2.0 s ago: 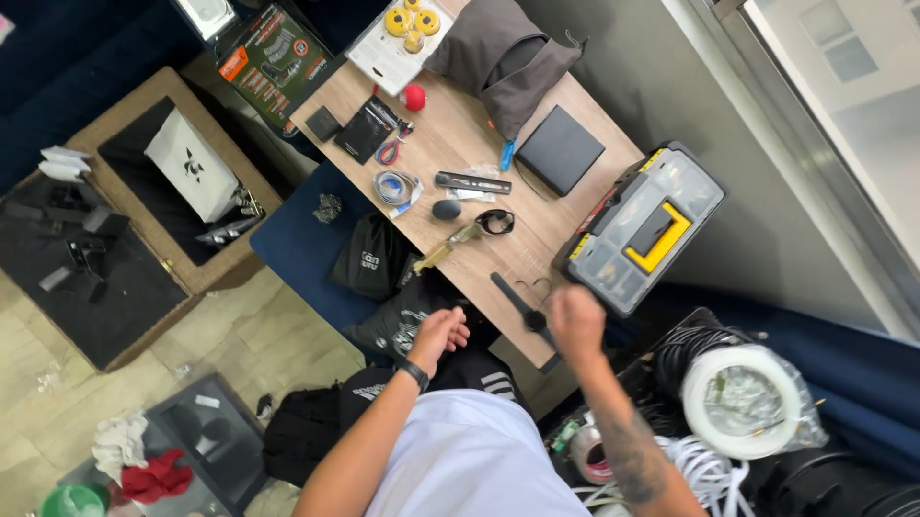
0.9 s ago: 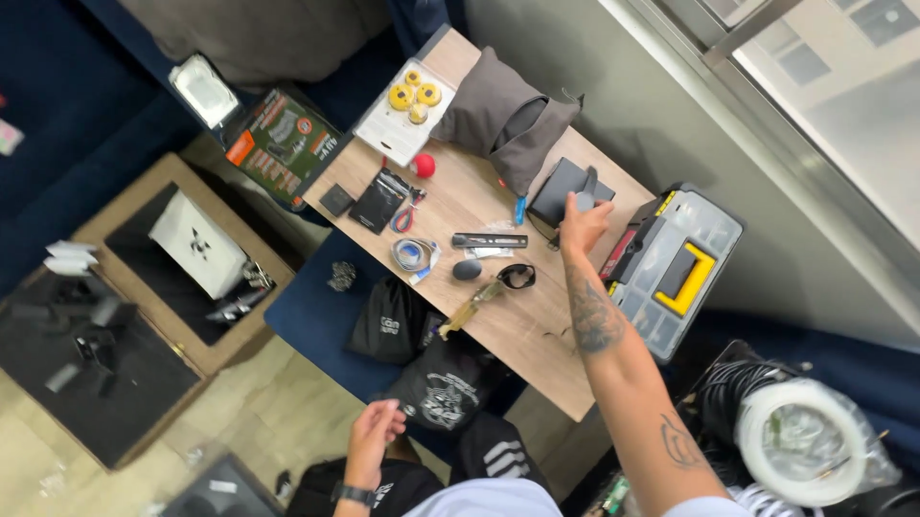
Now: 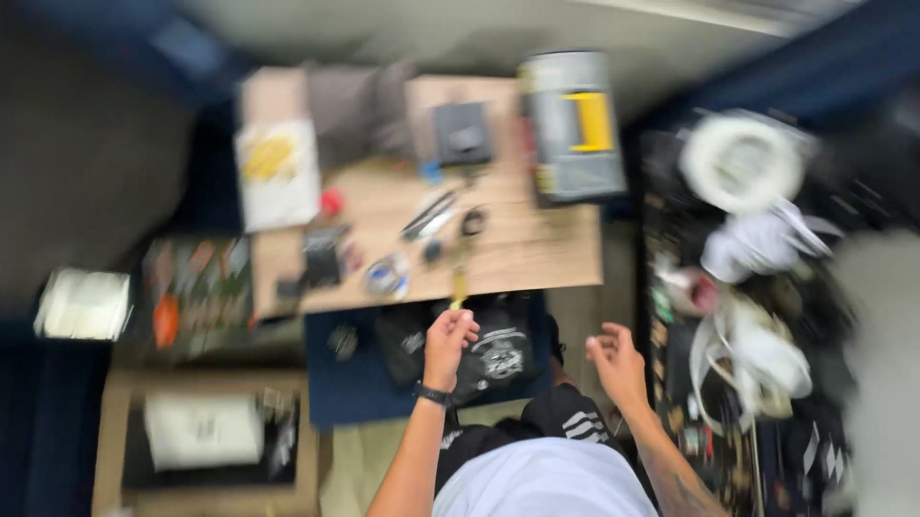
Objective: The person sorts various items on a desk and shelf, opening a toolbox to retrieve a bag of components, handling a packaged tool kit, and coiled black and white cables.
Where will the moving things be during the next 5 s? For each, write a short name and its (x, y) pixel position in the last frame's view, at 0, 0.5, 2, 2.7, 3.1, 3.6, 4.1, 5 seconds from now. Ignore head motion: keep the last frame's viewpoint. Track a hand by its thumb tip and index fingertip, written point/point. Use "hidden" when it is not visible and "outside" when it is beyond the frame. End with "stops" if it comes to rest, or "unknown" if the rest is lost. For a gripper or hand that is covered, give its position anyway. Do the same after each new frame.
small coiled black cable: hidden hidden (768, 276) (768, 276) (768, 276) (757, 271) (777, 335) (587, 351)
left hand: (469, 316)/(471, 315) (595, 381)/(594, 374) (635, 435)/(632, 430) (611, 394)/(610, 393) (649, 352)/(643, 352) (634, 345)/(622, 341) (611, 346)/(608, 340) (558, 334)/(543, 320)
right hand: (593, 341)/(606, 327) (673, 482)/(687, 475) outside (753, 431)/(752, 414) (756, 275)/(752, 273) (751, 250)/(749, 251) (755, 342)/(740, 327) (579, 360)/(568, 338)

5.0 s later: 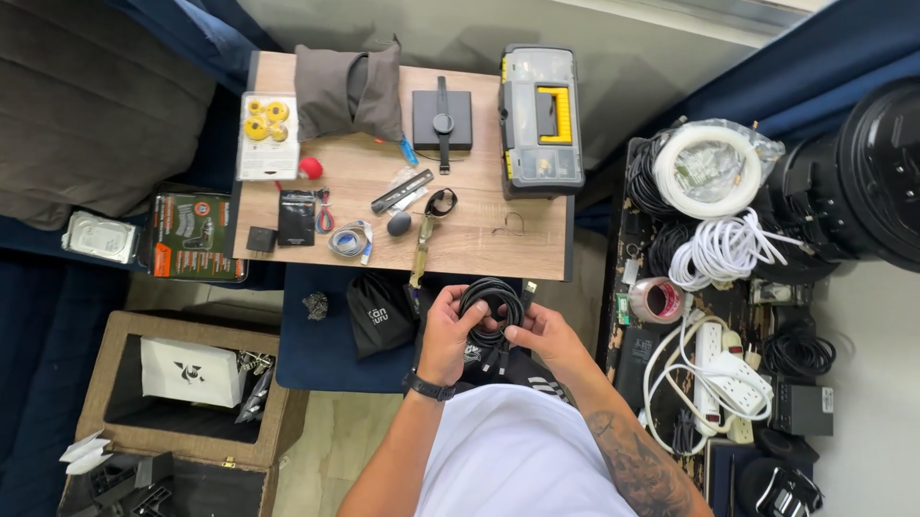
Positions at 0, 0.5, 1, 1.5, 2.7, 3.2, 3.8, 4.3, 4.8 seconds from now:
small coiled black cable: (490, 309) (497, 306) (518, 299) (621, 332) (481, 275) (468, 240) stops
left hand: (485, 303)/(476, 290) (485, 297)/(484, 287) (500, 293)/(503, 284) (607, 326)/(586, 289) (498, 294)/(499, 255) (473, 256)/(490, 233) (544, 329)/(538, 302) (500, 323)/(476, 285) (554, 338)/(533, 283)
right hand: (501, 331)/(498, 311) (546, 313)/(530, 300) (532, 341)/(539, 306) (588, 378)/(614, 344) (640, 353)/(640, 334) (631, 374)/(628, 356) (639, 329)/(640, 311) (605, 327)/(604, 304) (650, 352)/(654, 328)

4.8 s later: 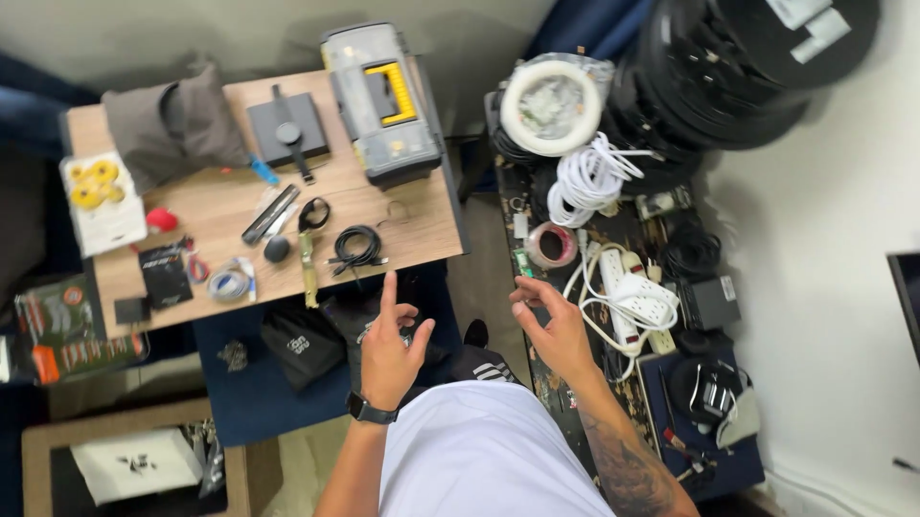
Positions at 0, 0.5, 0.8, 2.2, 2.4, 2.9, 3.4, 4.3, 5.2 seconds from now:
white ring in plastic bag: (549, 106) (549, 106) (549, 106) (547, 87) (551, 65) (489, 144) (388, 299) (356, 249) (352, 237)
coiled black cable: hidden hidden hidden hidden (535, 112) (535, 112) (535, 112) (535, 112) (561, 44)
left hand: (428, 321)/(388, 274) (466, 318)/(440, 261) (424, 318)/(381, 267) (368, 350)/(333, 324) (379, 333)/(346, 304) (417, 273)/(389, 244) (372, 311)/(350, 308) (375, 271)/(354, 250) (356, 252)/(339, 238)
right hand: (517, 305)/(518, 280) (573, 325)/(579, 300) (548, 298)/(552, 275) (547, 130)/(554, 117) (573, 88)/(580, 67) (533, 135)/(534, 106) (402, 288)/(415, 276) (405, 222)/(415, 212) (555, 77)/(565, 75)

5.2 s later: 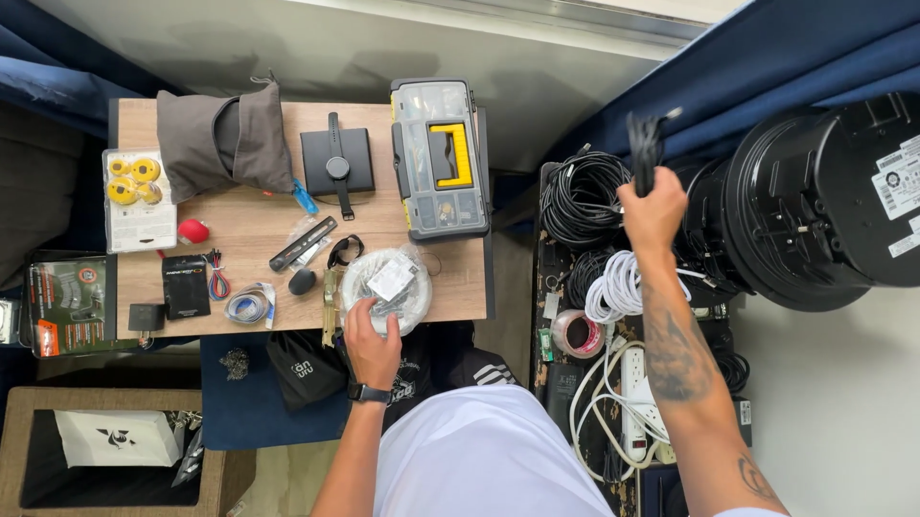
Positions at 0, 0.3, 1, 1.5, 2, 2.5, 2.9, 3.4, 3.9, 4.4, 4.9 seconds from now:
coiled black cable: (645, 152) (476, 260) (397, 290) (396, 290) (398, 288) hidden hidden hidden hidden hidden hidden
coiled black cable: (589, 198) (589, 198) (589, 198) (587, 194) (572, 171) (393, 288) stops
large coiled black cable: hidden hidden hidden hidden (570, 210) (570, 210) (570, 210) (588, 193) (538, 178) (396, 294) (333, 323)
left hand: (390, 315)/(376, 298) (364, 306)/(377, 301) (390, 324)/(370, 307) (395, 314)/(384, 306) (383, 324)/(376, 319) (367, 337)/(355, 324) (391, 333)/(381, 321) (400, 328)/(393, 319) (390, 325)/(385, 316) (400, 299)/(389, 295) (328, 339)/(322, 346)
right hand: (631, 184)/(643, 185) (495, 318)/(491, 291) (425, 300)/(420, 283) (550, 212)/(572, 195) (571, 214)/(575, 203) (413, 328)/(400, 312) (494, 233)/(492, 240) (565, 215)/(583, 200) (541, 243)/(546, 210) (427, 337)/(408, 311) (500, 276)/(513, 271)

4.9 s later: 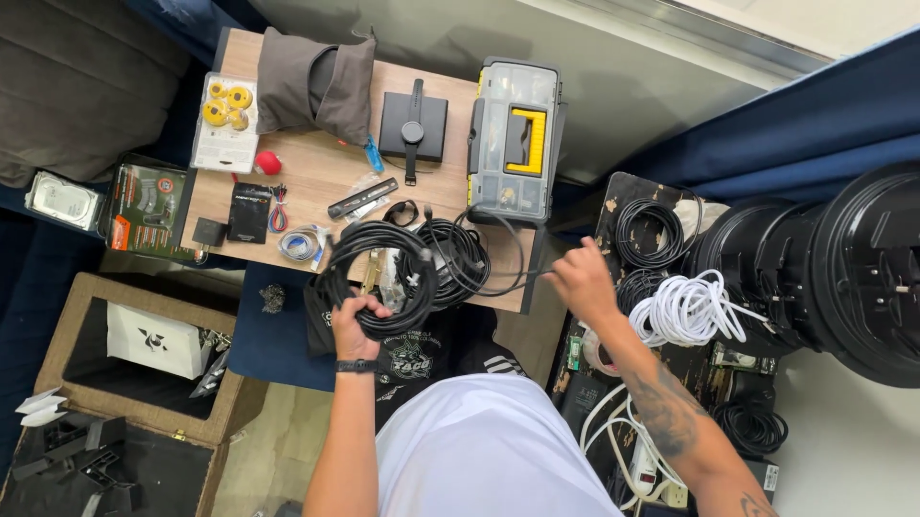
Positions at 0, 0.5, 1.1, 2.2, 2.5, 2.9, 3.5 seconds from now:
large coiled black cable: (379, 279) (409, 267) (400, 261) (404, 318) stops
black cable coil with loose end: (648, 233) (648, 233) (648, 225) (828, 199) (749, 256) (605, 264) (514, 295)
left hand: (367, 296)/(360, 300) (405, 278)/(374, 291) (433, 286)/(408, 273) (518, 230)/(521, 234) (387, 322)/(381, 290) (245, 365)/(240, 346) (474, 335)/(469, 318)
right hand: (544, 274)/(559, 273) (577, 248)/(576, 238) (617, 237)/(632, 231) (798, 266)/(815, 275) (721, 258)/(761, 271) (629, 240)/(658, 230) (552, 310)/(536, 301)

